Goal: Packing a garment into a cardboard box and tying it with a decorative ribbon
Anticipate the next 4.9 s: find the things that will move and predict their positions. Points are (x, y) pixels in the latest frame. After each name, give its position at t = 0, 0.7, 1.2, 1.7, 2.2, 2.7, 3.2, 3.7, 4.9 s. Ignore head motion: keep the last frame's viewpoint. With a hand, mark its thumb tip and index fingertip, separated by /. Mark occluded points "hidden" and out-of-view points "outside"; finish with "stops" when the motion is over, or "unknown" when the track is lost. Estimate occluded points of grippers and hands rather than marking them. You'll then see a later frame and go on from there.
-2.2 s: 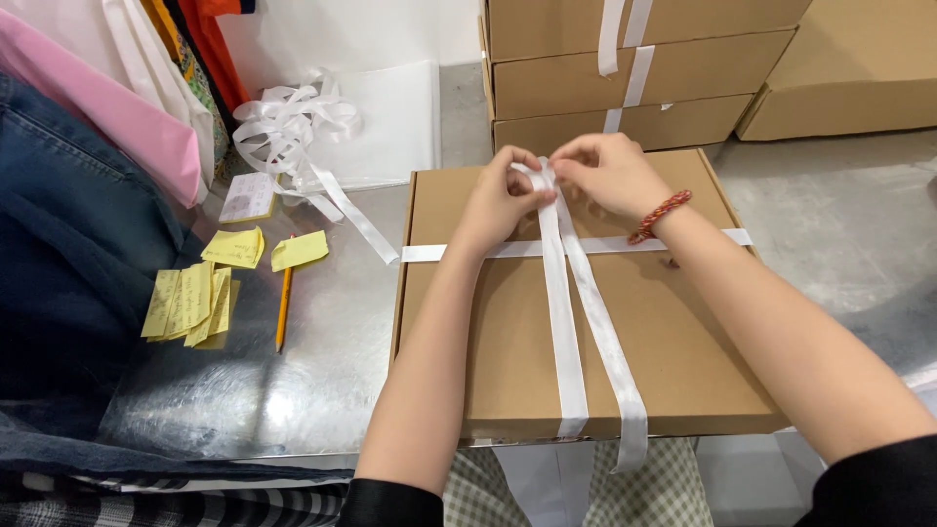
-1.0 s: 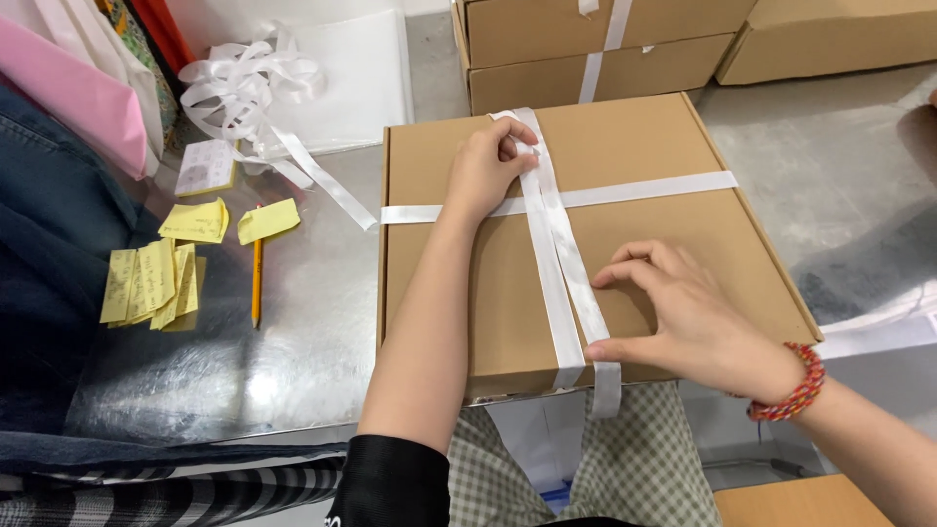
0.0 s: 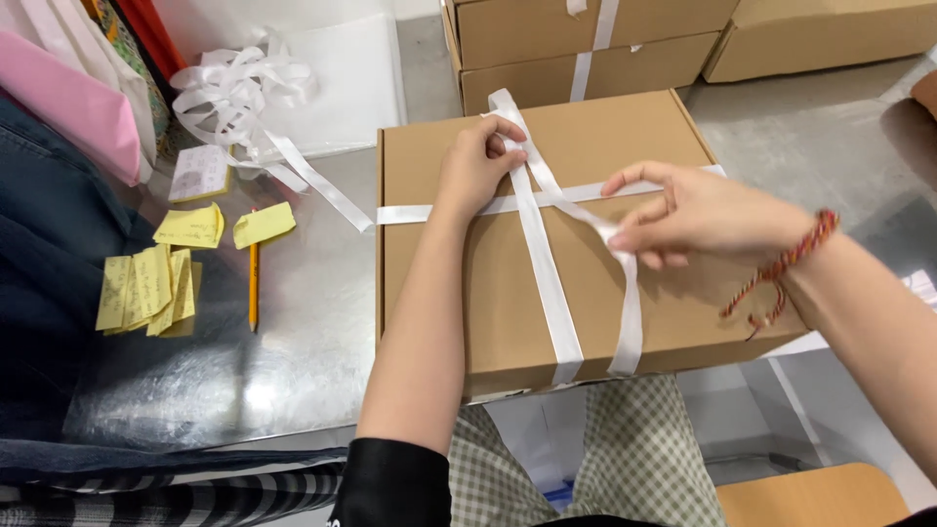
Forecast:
left hand: (519, 157)/(522, 146) (522, 162)/(531, 157) (527, 154)/(519, 143) (552, 177)/(504, 120) (568, 230)/(551, 182) (565, 177)/(554, 169) (530, 83)/(534, 104) (498, 158)/(482, 144) (518, 152)/(508, 193)
right hand: (613, 239)/(602, 205) (566, 90)/(563, 89) (558, 104)/(554, 103) (551, 111)/(546, 109) (543, 132)/(539, 135) (570, 144)/(551, 118) (592, 228)/(573, 243) (640, 361)/(617, 378) (543, 188)/(524, 179)

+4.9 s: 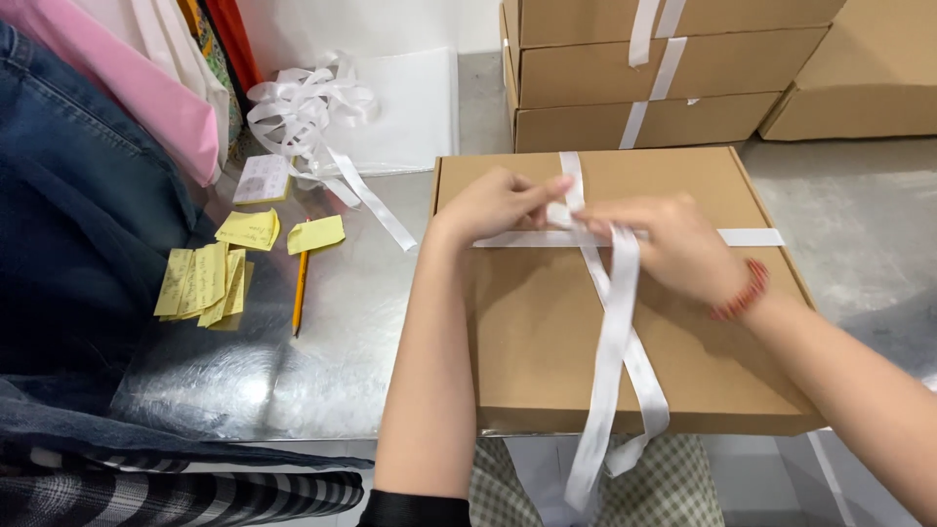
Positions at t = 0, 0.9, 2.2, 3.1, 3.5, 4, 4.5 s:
white satin ribbon: (593, 249) (598, 266) (573, 237) (580, 232) (575, 229) (586, 253) (583, 254)
left hand: (570, 195)/(554, 233) (563, 235)/(552, 232) (581, 169)/(563, 165) (616, 290)/(579, 276) (569, 224)/(559, 245) (530, 262)/(582, 242) (536, 270)/(580, 253)
right hand: (590, 232)/(571, 221) (593, 321)/(568, 308) (575, 79)/(572, 91) (612, 74)/(604, 83) (661, 59)/(644, 76) (831, 193)/(828, 217) (708, 243)/(710, 232)

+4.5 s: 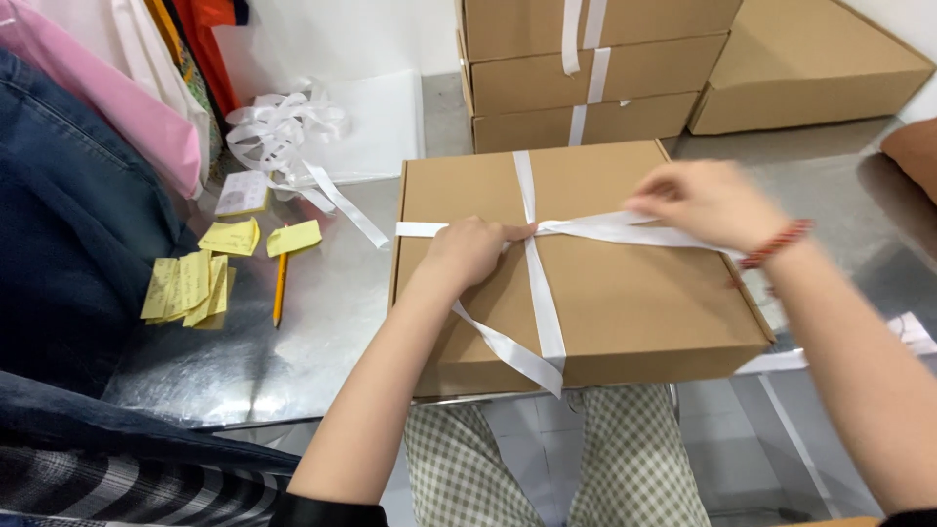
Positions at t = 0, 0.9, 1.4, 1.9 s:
left hand: (495, 247)/(533, 231) (477, 227)/(497, 212) (479, 230)/(492, 223) (491, 238)/(471, 248)
right hand: (635, 208)/(639, 202) (585, 242)/(582, 244) (555, 219)/(575, 235) (595, 200)/(602, 230)

